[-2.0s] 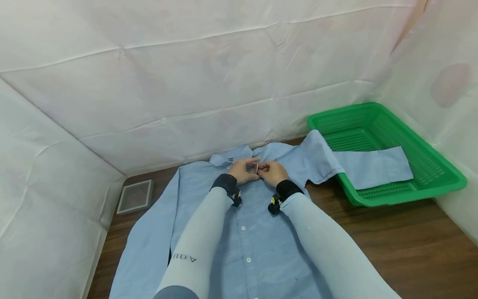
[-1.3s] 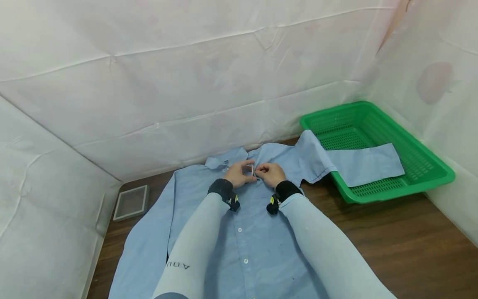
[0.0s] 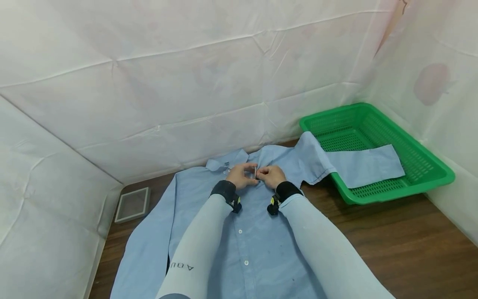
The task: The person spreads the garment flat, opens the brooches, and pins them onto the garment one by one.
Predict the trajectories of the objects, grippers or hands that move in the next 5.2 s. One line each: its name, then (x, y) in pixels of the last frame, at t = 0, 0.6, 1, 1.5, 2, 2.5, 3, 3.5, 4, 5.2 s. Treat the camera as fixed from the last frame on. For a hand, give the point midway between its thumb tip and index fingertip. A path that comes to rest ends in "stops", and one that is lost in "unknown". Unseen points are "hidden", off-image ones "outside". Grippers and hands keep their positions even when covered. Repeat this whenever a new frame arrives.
left hand: (257, 174) (258, 174) (258, 174) (256, 173) (244, 184) (239, 193) stops
right hand: (256, 174) (256, 174) (257, 175) (257, 175) (260, 176) (263, 175) (266, 177) (266, 176) (259, 174) (260, 174)

